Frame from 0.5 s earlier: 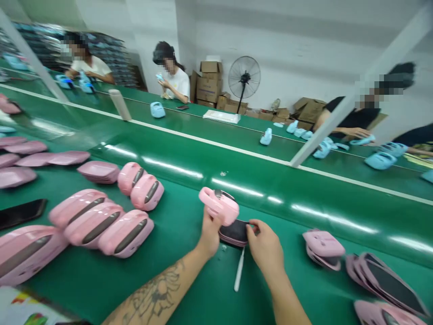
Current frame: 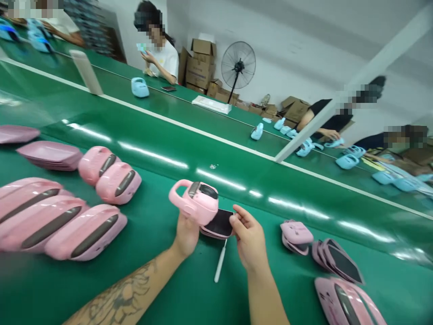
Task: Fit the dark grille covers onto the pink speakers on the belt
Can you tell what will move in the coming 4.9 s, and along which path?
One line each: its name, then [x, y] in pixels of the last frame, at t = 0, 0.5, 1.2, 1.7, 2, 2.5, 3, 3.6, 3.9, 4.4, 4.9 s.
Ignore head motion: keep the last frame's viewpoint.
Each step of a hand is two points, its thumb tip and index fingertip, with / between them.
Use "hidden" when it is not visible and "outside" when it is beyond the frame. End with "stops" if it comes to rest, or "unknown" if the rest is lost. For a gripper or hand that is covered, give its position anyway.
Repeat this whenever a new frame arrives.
pink speaker with handle: [195, 201] [187, 196] [207, 208] [217, 219] [224, 225] [206, 283] [209, 289] [210, 294] [209, 295] [214, 289] [215, 288]
pink cover with dark lining: [219, 223] [220, 225] [243, 224] [242, 230] [247, 243] [221, 289] [224, 295] [226, 299] [225, 301] [226, 294] [229, 296]
left hand: [195, 209]/[196, 188] [189, 202]/[190, 181] [205, 212]/[211, 191] unknown
right hand: [231, 213]/[231, 207] [235, 218]/[231, 214] [256, 225]/[239, 205] [245, 230]/[231, 208] [252, 231]/[229, 218] outside/[230, 249] outside/[230, 258] outside/[230, 260] outside/[229, 262] outside/[230, 254] outside/[231, 256]

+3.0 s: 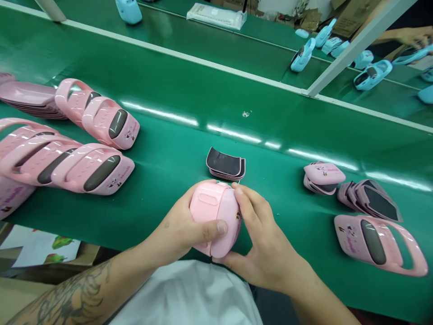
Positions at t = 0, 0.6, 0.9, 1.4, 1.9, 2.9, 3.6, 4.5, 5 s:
pink speaker with handle: [215, 218] [217, 221] [216, 222] [221, 219] [223, 219] [225, 220] [217, 226] [215, 231] [213, 205]
pink cover with dark lining: [228, 223] [230, 227] [229, 229] [231, 222] [234, 223] [235, 224] [231, 234] [227, 243] [220, 219]
left hand: [230, 224]/[222, 187] [230, 226]/[221, 186] [232, 233]/[221, 187] [235, 218]/[230, 195] [242, 216]/[238, 199] [246, 213]/[239, 200] [237, 248]/[221, 193] [236, 245]/[221, 195] [203, 249]/[204, 171]
right hand: [219, 247]/[236, 190] [221, 250]/[237, 192] [220, 250]/[234, 193] [215, 270]/[237, 187] [224, 252]/[238, 189] [221, 255]/[238, 190] [218, 256]/[238, 205] [218, 258]/[231, 212] [253, 217]/[214, 194]

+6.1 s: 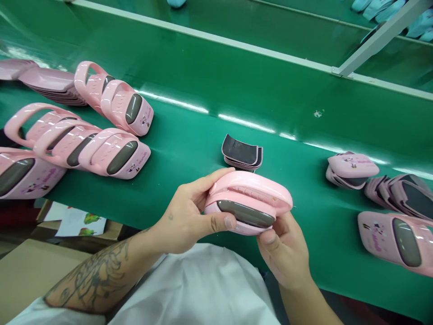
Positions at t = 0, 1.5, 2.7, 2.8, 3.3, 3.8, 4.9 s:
pink speaker with handle: [247, 203] [256, 204] [263, 210] [264, 211] [265, 211] [276, 211] [283, 191]
pink cover with dark lining: [237, 226] [248, 225] [257, 231] [259, 232] [259, 232] [272, 230] [273, 219]
left hand: [240, 219]/[243, 173] [223, 206]/[237, 183] [229, 203]/[235, 180] [227, 205]/[234, 180] [220, 210]/[231, 184] [242, 219]/[238, 180] [192, 135]/[248, 160]
right hand: [262, 235]/[254, 192] [253, 232]/[250, 188] [279, 221]/[252, 187] [281, 226]/[255, 191] [275, 231]/[256, 190] [322, 206]/[260, 186] [365, 205]/[274, 165]

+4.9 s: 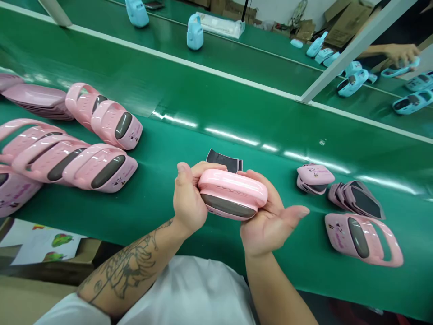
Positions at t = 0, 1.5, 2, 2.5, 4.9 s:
pink speaker with handle: hidden hidden [273, 116] [296, 127] [296, 127]
pink cover with dark lining: hidden hidden [265, 120] [288, 128] [288, 128]
left hand: [177, 154]/[225, 173] [223, 161]/[232, 156] [211, 178]/[211, 151] [204, 166]/[204, 152] [188, 156]/[192, 153]
right hand: [307, 205]/[245, 176] [284, 179]/[260, 173] [266, 108]/[275, 104] [227, 202]/[235, 187] unknown

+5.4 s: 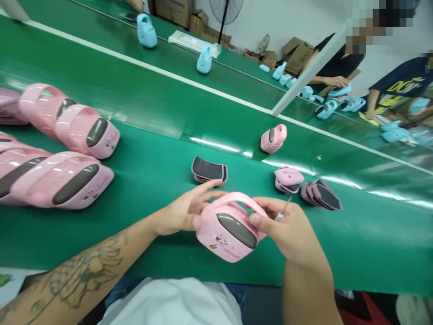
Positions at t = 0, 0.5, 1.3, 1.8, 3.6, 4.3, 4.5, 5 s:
pink speaker with handle: [229, 227] [187, 203] [185, 220] [187, 221] [205, 277] [195, 223] [198, 227] [215, 245]
thin white pry tool: [282, 212] [249, 235] hidden hidden [260, 270] [242, 205] [248, 196] [226, 188]
left hand: [208, 221]/[226, 181] [171, 182]/[187, 187] [183, 242]/[184, 195] [164, 238]/[176, 206] [189, 249]/[190, 244] [201, 194]/[202, 213] [194, 201]/[201, 204] [199, 276]/[222, 228]
right hand: [249, 213]/[243, 204] [236, 222]/[221, 212] [228, 234]/[214, 224] [225, 238]/[212, 229] outside/[227, 292] [239, 206]/[233, 196] [243, 192]/[240, 181] [251, 220]/[247, 204]

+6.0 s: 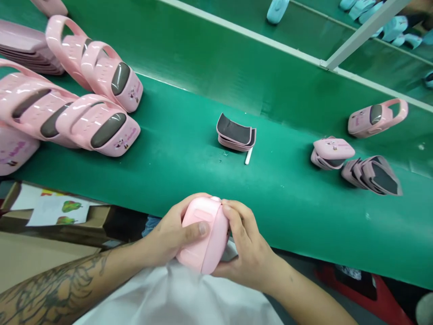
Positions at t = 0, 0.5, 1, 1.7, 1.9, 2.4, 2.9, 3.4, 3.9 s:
left hand: [211, 224]/[215, 203] [209, 229]/[214, 200] [221, 241]/[218, 205] [222, 245]/[216, 206] [224, 248]/[218, 206] [226, 228]/[218, 204] [228, 226]/[220, 206] [224, 228]/[217, 206] [221, 252]/[218, 195]
right hand: [206, 252]/[223, 204] [203, 276]/[229, 209] [204, 270]/[227, 206] [210, 260]/[222, 210] [209, 263]/[222, 211] [205, 279]/[226, 201] [204, 287]/[227, 201] [201, 288]/[224, 203] [199, 279]/[223, 214]

